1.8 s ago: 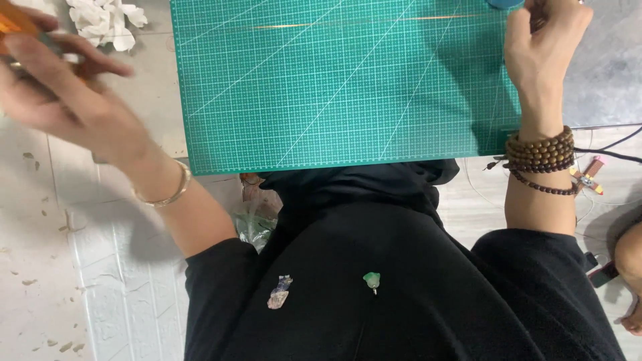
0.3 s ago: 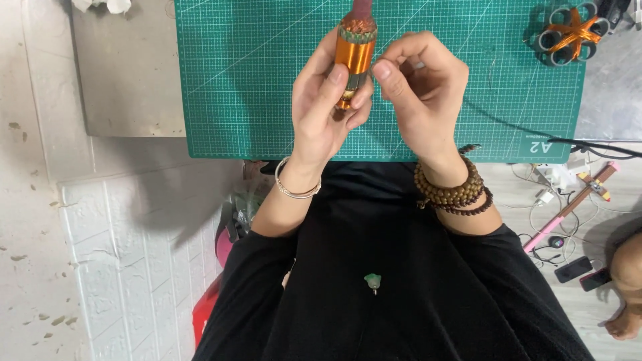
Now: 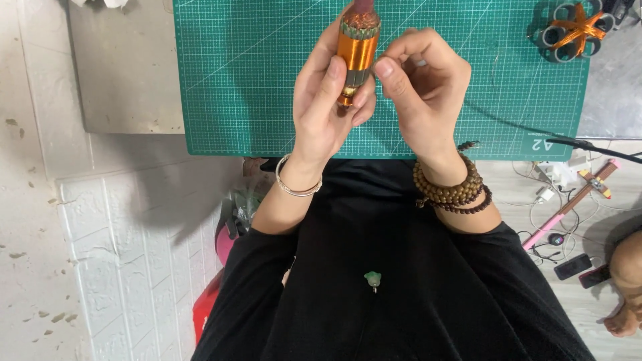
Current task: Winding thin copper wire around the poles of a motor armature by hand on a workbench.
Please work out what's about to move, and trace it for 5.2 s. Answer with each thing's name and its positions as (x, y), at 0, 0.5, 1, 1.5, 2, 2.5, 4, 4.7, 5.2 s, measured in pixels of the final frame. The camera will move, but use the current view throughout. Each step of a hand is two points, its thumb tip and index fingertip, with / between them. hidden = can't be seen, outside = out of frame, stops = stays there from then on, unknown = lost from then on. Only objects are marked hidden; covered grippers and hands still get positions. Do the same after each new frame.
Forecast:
copper-wound motor armature: (357, 53) (354, 55) (353, 56) (351, 60) (356, 60) (358, 58) (357, 49) (353, 31) (334, 12)
left hand: (339, 64)/(357, 11) (339, 62)/(359, 13) (327, 54)/(361, 19) (324, 55)/(359, 25) (327, 59)/(360, 25) (338, 67)/(362, 20) (347, 63)/(357, 3) (351, 48)/(355, 17) (336, 21)/outside
right hand: (380, 61)/(385, 67) (373, 65)/(380, 63) (373, 66)/(380, 69) (374, 65)/(378, 66) (377, 67)/(380, 69) (376, 67)/(382, 71) (378, 62)/(382, 65) (379, 40)/(382, 35) outside

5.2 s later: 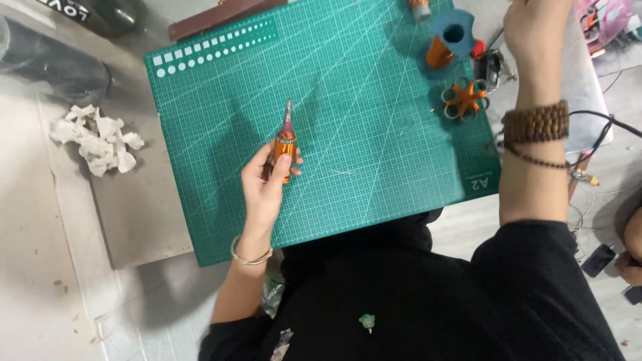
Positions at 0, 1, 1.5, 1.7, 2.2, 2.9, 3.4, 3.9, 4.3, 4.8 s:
copper-wound motor armature: (286, 149) (298, 115) stops
black smartphone: hidden outside outside outside outside outside outside outside outside (437, 5)
left hand: (288, 156)/(286, 137) (298, 117)/(303, 106) stops
right hand: (504, 10)/(492, 6) outside outside outside outside outside outside outside outside outside

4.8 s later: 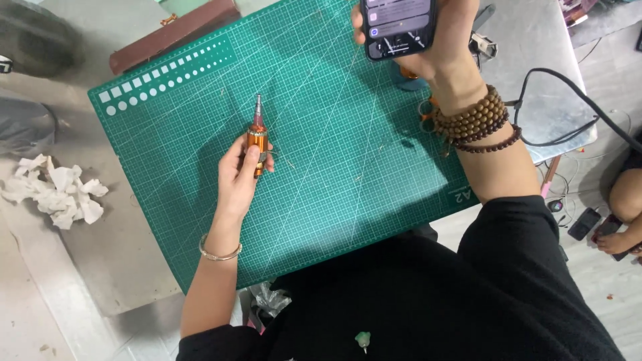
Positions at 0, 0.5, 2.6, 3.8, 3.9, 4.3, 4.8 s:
copper-wound motor armature: (257, 142) (256, 141) (247, 144) (270, 135) (269, 135) (270, 136) (266, 130)
left hand: (257, 146)/(267, 131) (256, 146)/(264, 129) (248, 157)/(255, 132) (258, 141)/(277, 120) (260, 142)/(280, 124) (263, 142)/(280, 116) (263, 141)/(272, 118)
right hand: outside outside (315, 106)/(305, 92) (281, 145)/(288, 146) (280, 146)/(286, 146) (280, 146)/(288, 147) (275, 143)/(282, 145)

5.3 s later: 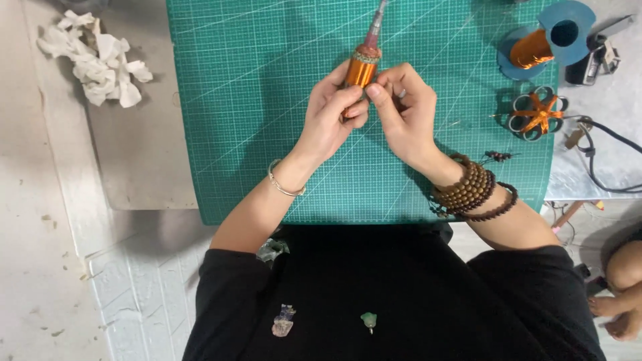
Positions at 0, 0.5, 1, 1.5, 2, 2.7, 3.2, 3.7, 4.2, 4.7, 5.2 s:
copper-wound motor armature: (361, 72) (365, 75) (363, 75) (362, 76) (360, 75) (357, 71) (373, 78) (379, 81) (379, 82) (374, 76) (373, 75)
left hand: (362, 87)/(373, 57) (351, 80)/(375, 59) (359, 91)/(369, 57) (352, 83)/(370, 64) (356, 91)/(367, 51) (363, 86)/(363, 52) (377, 96)/(369, 61) (377, 101)/(365, 81) (378, 99)/(371, 81) (376, 94)/(368, 65) (377, 89)/(368, 60)
right hand: (372, 85)/(374, 89) (374, 89)/(377, 93) (369, 88)/(378, 95) (370, 91)/(376, 98) (365, 91)/(374, 97) (369, 85)/(374, 90) (392, 76)/(392, 44) (391, 82)/(398, 68) (390, 84)/(397, 75) (397, 73)/(400, 61) (383, 77)/(389, 75)

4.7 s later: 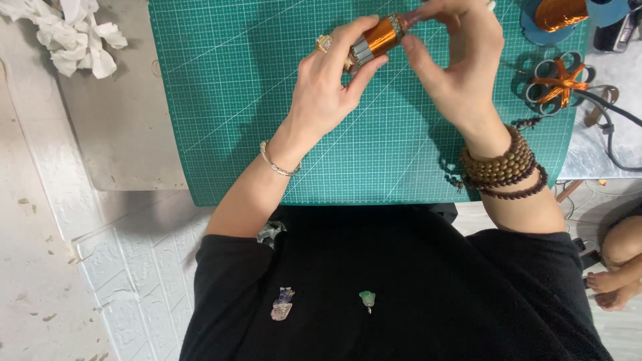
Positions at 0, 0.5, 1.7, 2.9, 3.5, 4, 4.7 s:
copper-wound motor armature: (381, 37) (379, 36) (385, 35) (371, 32) (374, 31) (372, 33) (365, 29)
left hand: (382, 59)/(374, 23) (383, 54)/(375, 16) (387, 49)/(379, 22) (362, 42)/(372, 20) (366, 47)/(375, 18) (364, 50)/(380, 21) (361, 48)/(365, 9)
right hand: (409, 33)/(414, 18) (392, 38)/(399, 35) (402, 36)/(399, 31) (373, 54)/(378, 67) (381, 53)/(386, 66) (380, 55)/(387, 65) (385, 50)/(387, 48)

